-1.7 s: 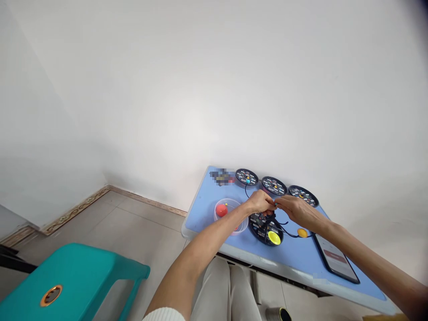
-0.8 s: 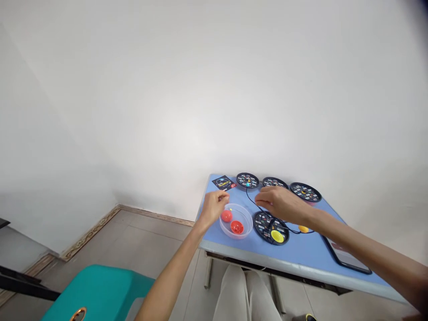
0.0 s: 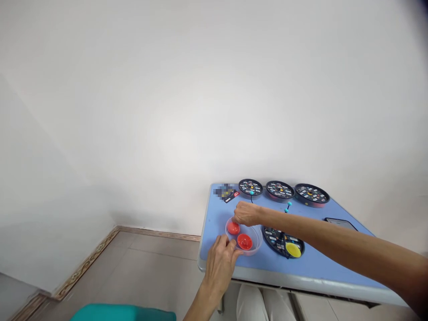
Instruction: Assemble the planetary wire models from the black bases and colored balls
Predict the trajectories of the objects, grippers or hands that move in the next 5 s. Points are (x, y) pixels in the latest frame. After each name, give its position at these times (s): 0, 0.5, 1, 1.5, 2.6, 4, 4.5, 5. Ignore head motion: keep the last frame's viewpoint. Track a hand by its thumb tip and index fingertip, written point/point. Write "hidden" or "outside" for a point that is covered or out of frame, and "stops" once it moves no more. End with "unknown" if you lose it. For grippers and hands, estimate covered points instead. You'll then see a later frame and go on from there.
small yellow ball: hidden hidden (253, 206) (335, 212) (338, 216) (272, 223) (273, 224) hidden
left hand: (237, 248)/(237, 248) (233, 244)/(234, 243) (227, 238)/(231, 228) (265, 236)/(270, 231) (268, 216)/(266, 218) (274, 227)/(280, 232) (274, 227)/(280, 235) (272, 226)/(277, 235)
right hand: (243, 219)/(241, 223) (245, 218)/(245, 227) (253, 207)/(252, 210) (345, 214)/(336, 210) (343, 215)/(334, 217) (278, 224)/(274, 229) (280, 224)/(274, 230) (280, 223)/(279, 234)

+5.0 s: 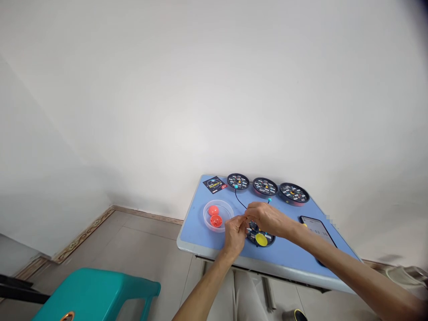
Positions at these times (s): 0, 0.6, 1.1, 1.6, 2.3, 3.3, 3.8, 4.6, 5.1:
red plastic half sphere: (213, 210) (213, 210) (213, 210) (213, 210) (221, 202) hidden hidden (221, 207) (221, 207)
red plastic half sphere: (216, 221) (216, 221) (216, 221) (216, 221) (220, 220) (207, 206) (209, 208) (214, 211) (214, 211)
small red ball: hidden hidden hidden hidden hidden (215, 226) (238, 218) (288, 203) (286, 210)
left hand: (247, 218)/(251, 226) (245, 219)/(252, 224) (202, 221)/(207, 218) (198, 217)/(203, 215) (221, 220)/(217, 220) (203, 204)/(209, 203) (204, 204)/(210, 208) (228, 233)/(230, 235) (287, 256)/(280, 236)
right hand: (254, 216)/(252, 225) (251, 214)/(252, 221) (216, 217)/(215, 214) unknown

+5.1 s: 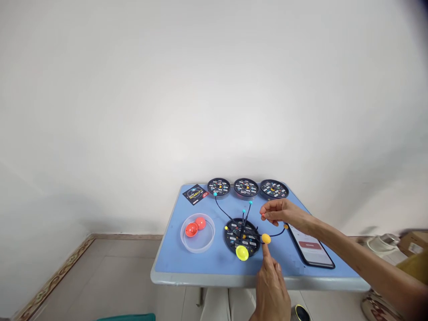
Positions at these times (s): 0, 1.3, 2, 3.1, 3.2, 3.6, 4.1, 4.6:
black planetary model base with wire arms: (242, 237) (233, 232) stops
small yellow ball: (226, 227) (215, 213) (215, 209) stops
small red ball: (263, 216) (259, 222) (248, 226) (242, 229) (242, 229) hidden hidden hidden
left hand: (272, 265)/(264, 242) (231, 256)/(238, 247) (245, 248)/(244, 229) (243, 241)/(242, 222) (243, 241)/(243, 224) (243, 236)/(243, 226) (241, 234)/(244, 224) (241, 236)/(247, 224)
right hand: (263, 216)/(262, 216) (260, 220)/(257, 222) (248, 227)/(247, 226) (247, 227)/(243, 230) (247, 225)/(242, 231) (247, 224)/(241, 233) (247, 226)/(244, 234) (249, 227)/(245, 234)

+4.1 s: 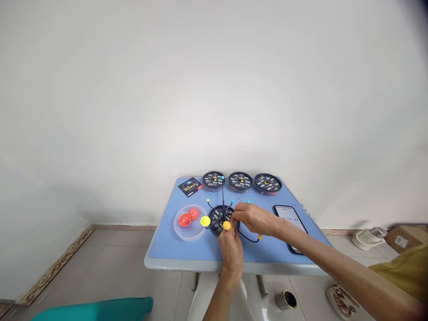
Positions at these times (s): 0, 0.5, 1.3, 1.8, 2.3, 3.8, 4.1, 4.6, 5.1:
red plastic half sphere: (194, 214) (194, 214) (194, 214) (194, 214) hidden (220, 286) (218, 296) (221, 288) (229, 280)
red plastic half sphere: (185, 219) (185, 219) (185, 219) (185, 219) hidden (206, 286) (206, 293) (211, 292) (219, 282)
left hand: (232, 224)/(236, 215) (232, 226)/(238, 216) (234, 224)/(236, 214) (228, 273)/(232, 258) (157, 266)/(165, 254) (212, 305)/(211, 264) (210, 307)/(218, 274) (220, 309)/(211, 270) (232, 301)/(220, 267)
right hand: (238, 217)/(235, 224) (240, 218)/(236, 224) (237, 216)/(239, 222) (206, 212)/(205, 210) (183, 224)/(181, 227) (224, 303)/(208, 267) (230, 307)/(203, 281) (225, 301)/(207, 279) (239, 280)/(220, 260)

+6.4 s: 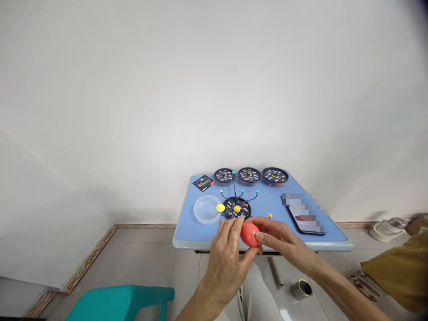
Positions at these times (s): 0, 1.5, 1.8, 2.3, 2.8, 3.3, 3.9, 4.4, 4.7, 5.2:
red plastic half sphere: (253, 235) (262, 195) (255, 196) (251, 189) (249, 190) (243, 187) (233, 182) (235, 186) (235, 189) (236, 191)
red plastic half sphere: (246, 235) (257, 195) (251, 197) (248, 193) (247, 195) (242, 192) (233, 188) (235, 191) (235, 194) (236, 196)
left hand: (252, 244)/(247, 217) (249, 230)/(248, 209) (267, 230)/(259, 206) (206, 213)/(210, 207) (219, 215)/(219, 207) (234, 218)/(233, 207) (236, 212)/(234, 202) (238, 211)/(235, 200) (237, 209)/(236, 198) (237, 204)/(236, 197)
right hand: (256, 233)/(241, 226) (261, 187)/(256, 194) (253, 188)/(251, 196) (247, 184)/(247, 193) (244, 185)/(246, 194) (235, 187)/(244, 194) (229, 186)/(236, 189) (231, 188)/(236, 191) (231, 190)/(237, 195) (232, 192)/(239, 197)

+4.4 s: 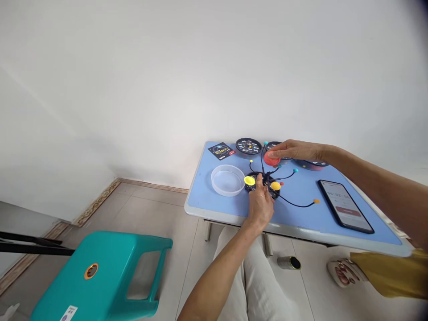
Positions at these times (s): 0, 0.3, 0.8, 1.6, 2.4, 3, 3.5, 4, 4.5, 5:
red plastic half sphere: (272, 156) (272, 160) (275, 162) (271, 162) (271, 164) (272, 165) (270, 167) (266, 166) (269, 166) (269, 166)
red plastic half sphere: (272, 162) (271, 165) (274, 167) (270, 168) (270, 171) stops
left hand: (266, 186)/(261, 173) (265, 184)/(263, 172) (266, 178)/(264, 170) (266, 178)/(267, 170) (265, 177)/(269, 172) (266, 175)/(271, 172) (266, 177)/(274, 176) (265, 177)/(272, 179) (269, 189)/(266, 178) (257, 188)/(251, 194)
right hand: (269, 156)/(269, 162) (270, 159)/(271, 167) (273, 160)/(274, 170) (271, 168)/(265, 166) (271, 172)/(262, 167) (268, 172)/(267, 169) (264, 176)/(272, 171) (259, 171)/(277, 169) (300, 138)/(306, 153) (279, 186)/(286, 191)

